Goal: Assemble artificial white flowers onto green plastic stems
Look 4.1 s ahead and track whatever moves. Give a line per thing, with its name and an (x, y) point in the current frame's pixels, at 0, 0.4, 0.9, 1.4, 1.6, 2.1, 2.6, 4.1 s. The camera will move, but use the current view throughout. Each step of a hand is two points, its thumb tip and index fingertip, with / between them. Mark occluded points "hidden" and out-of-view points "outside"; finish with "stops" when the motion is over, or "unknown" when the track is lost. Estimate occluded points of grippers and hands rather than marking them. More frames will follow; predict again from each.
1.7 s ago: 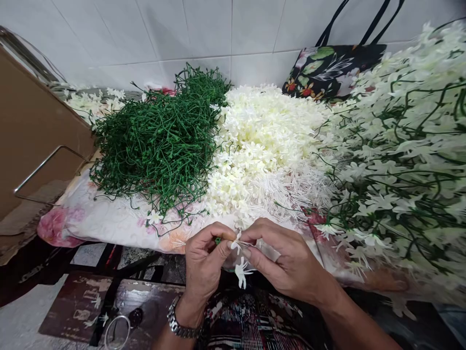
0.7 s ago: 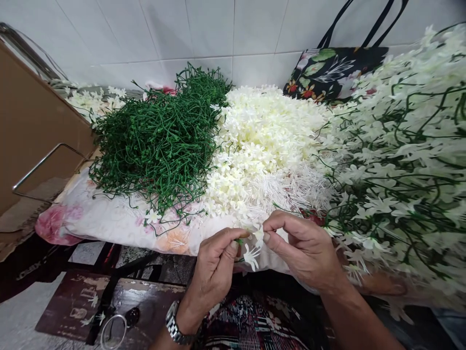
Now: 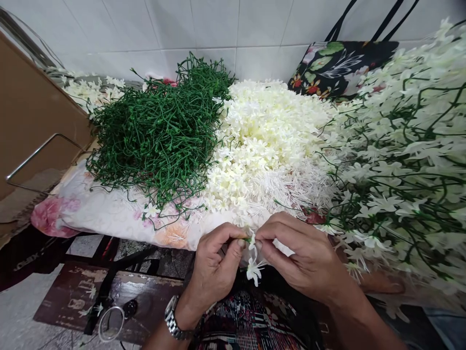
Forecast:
green stem with white flower: (246, 253) (244, 262) (246, 260) (246, 259) (246, 259) (234, 264) (229, 264) (237, 265)
white artificial blossom: (253, 241) (254, 235) (254, 233) (250, 231) (249, 231) (247, 233) (244, 237) (247, 234)
left hand: (242, 239)/(250, 246) (242, 235)/(252, 243) (241, 235)/(253, 244) (240, 235)/(247, 250) (239, 234)/(242, 252) (241, 236)/(244, 244) (244, 238)/(244, 247) (243, 237)/(247, 249)
right hand: (262, 237)/(256, 246) (263, 231)/(260, 239) (261, 229)/(258, 238) (257, 227)/(255, 236) (255, 227)/(254, 236) (260, 232)/(256, 234) (257, 238)/(250, 242) (257, 233)/(251, 240)

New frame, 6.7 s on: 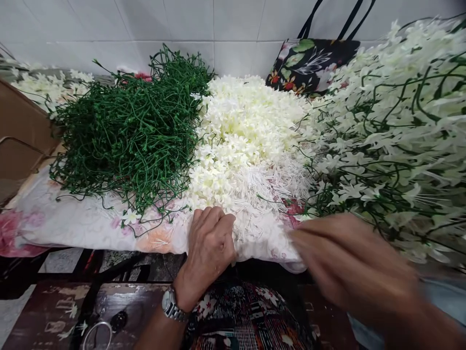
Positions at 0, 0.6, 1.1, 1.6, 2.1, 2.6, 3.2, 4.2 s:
white artificial blossom: hidden (220, 220) (237, 237) (236, 235) (241, 237) (242, 243) (245, 246) hidden
left hand: (223, 222)/(233, 229) (218, 221)/(224, 220) (232, 233)/(243, 240) (229, 231)/(240, 238) (231, 232)/(245, 242) (234, 236)/(244, 247) (235, 240)/(250, 251) (205, 221)/(217, 213)
right hand: (293, 247)/(280, 251) (250, 230)/(245, 235) (248, 227)/(244, 234) (249, 224)/(243, 230) (250, 224)/(245, 231) (252, 227)/(250, 236) (250, 233)/(252, 241) (238, 227)/(238, 237)

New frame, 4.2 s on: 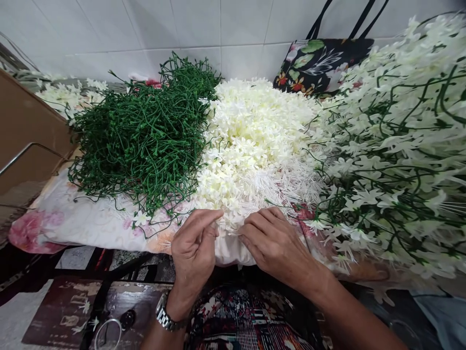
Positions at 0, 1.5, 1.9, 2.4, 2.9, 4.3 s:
white plastic stamen: hidden (249, 234) (251, 239) (255, 252) (257, 270) hidden
left hand: (213, 224)/(224, 217) (240, 232)/(251, 238) (240, 237)/(246, 253) (241, 247)/(245, 267) (244, 264)/(235, 293) (213, 225)/(222, 231)
right hand: (245, 231)/(245, 241) (257, 235)/(252, 236) (259, 241)/(251, 243) (262, 251)/(262, 259) (264, 274)/(269, 287) (276, 225)/(277, 227)

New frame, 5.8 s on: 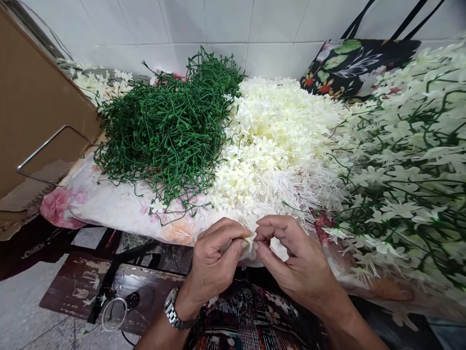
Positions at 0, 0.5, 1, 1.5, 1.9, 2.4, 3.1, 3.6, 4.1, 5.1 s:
white artificial blossom: (250, 242) (251, 247) (253, 251) (274, 232) (266, 234) (265, 235) (256, 251) (256, 265) (262, 263) (248, 259)
forked green plastic stem: (173, 220) (173, 220) (173, 220) (173, 220) (170, 221) (177, 230) (190, 249) (239, 257) (230, 257) (238, 297)
left hand: (243, 238)/(255, 240) (248, 240)/(255, 249) (249, 246)/(256, 249) (152, 221)/(161, 221) (152, 229)/(164, 227) (142, 216)/(145, 227) (183, 240)/(185, 245) (228, 263)/(236, 249) (227, 253)/(231, 258) (240, 255)/(239, 265)
right hand: (262, 241)/(258, 227) (260, 243)/(258, 232) (259, 254)/(251, 252) (281, 232)/(275, 235) (273, 234)/(267, 235) (273, 237)/(267, 238) (258, 251)/(253, 254) (262, 262)/(253, 269) (263, 263)/(256, 267) (254, 257)/(250, 266)

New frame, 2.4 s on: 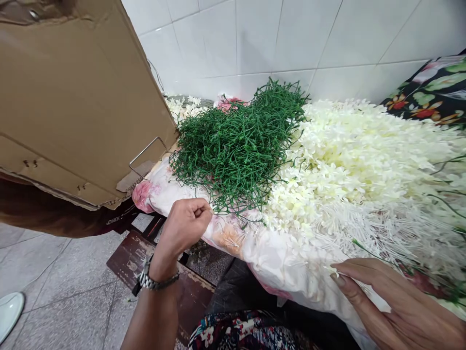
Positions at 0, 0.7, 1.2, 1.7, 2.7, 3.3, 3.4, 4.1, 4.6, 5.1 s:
white artificial blossom: (332, 271) (327, 284) (326, 300) (334, 301) (310, 291) (306, 284) (305, 284) (302, 284) (300, 280) (302, 287)
forked green plastic stem: (232, 235) (250, 258) (300, 284) (285, 281) (293, 327) (290, 324) (290, 324) (289, 325) (290, 326) (291, 328)
left hand: (208, 215)/(208, 224) (248, 246)/(246, 251) (286, 286)/(298, 274) (283, 274)/(287, 282) (297, 283)/(296, 293) (298, 277)/(295, 289) (298, 277)/(296, 288) (293, 277)/(294, 291) (297, 276)/(293, 286) (295, 278)/(295, 290)
right hand: (343, 277)/(335, 274) (328, 286)/(325, 286) (334, 300)/(322, 304) (335, 301)/(326, 302) (320, 290)/(311, 299) (311, 283)/(306, 293) (310, 284)/(306, 293) (308, 284)/(305, 296) (303, 286)/(296, 280) (316, 288)/(305, 289)

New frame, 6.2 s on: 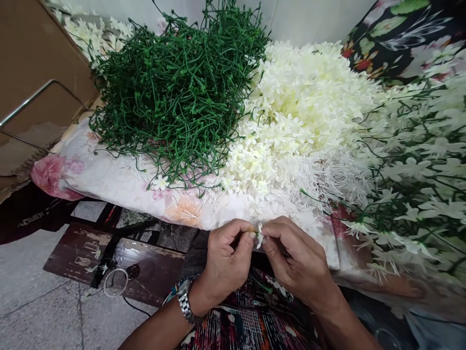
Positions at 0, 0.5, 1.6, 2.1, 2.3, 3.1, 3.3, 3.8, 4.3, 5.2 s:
white artificial blossom: (259, 235) (253, 241) (229, 219) (248, 265) (243, 282) (236, 266) (184, 256) (156, 255) (200, 213) (209, 192)
forked green plastic stem: (252, 243) (244, 264) (236, 253) (241, 274) (250, 259) (226, 273) (190, 258) (165, 257) (204, 218) (205, 200)
white plastic stamen: (188, 212) (188, 212) (188, 212) (188, 212) (188, 212) (188, 212) (188, 212) (185, 221) (296, 220) (291, 220)
left hand: (255, 233)/(257, 243) (244, 236)/(248, 239) (231, 217)/(226, 218) (241, 270)/(245, 257) (239, 271)/(251, 253) (235, 267)/(259, 269) (201, 249)/(209, 253) (179, 244)/(185, 247) (217, 210)/(221, 217) (213, 189)/(222, 185)
right hand: (267, 236)/(260, 241) (262, 244)/(259, 246) (271, 254)/(266, 233) (273, 262)/(260, 263) (271, 260)/(259, 261) (252, 265)/(237, 262) (225, 232)/(216, 237) (197, 224)/(199, 235) (296, 225)/(292, 228) (304, 224)/(296, 223)

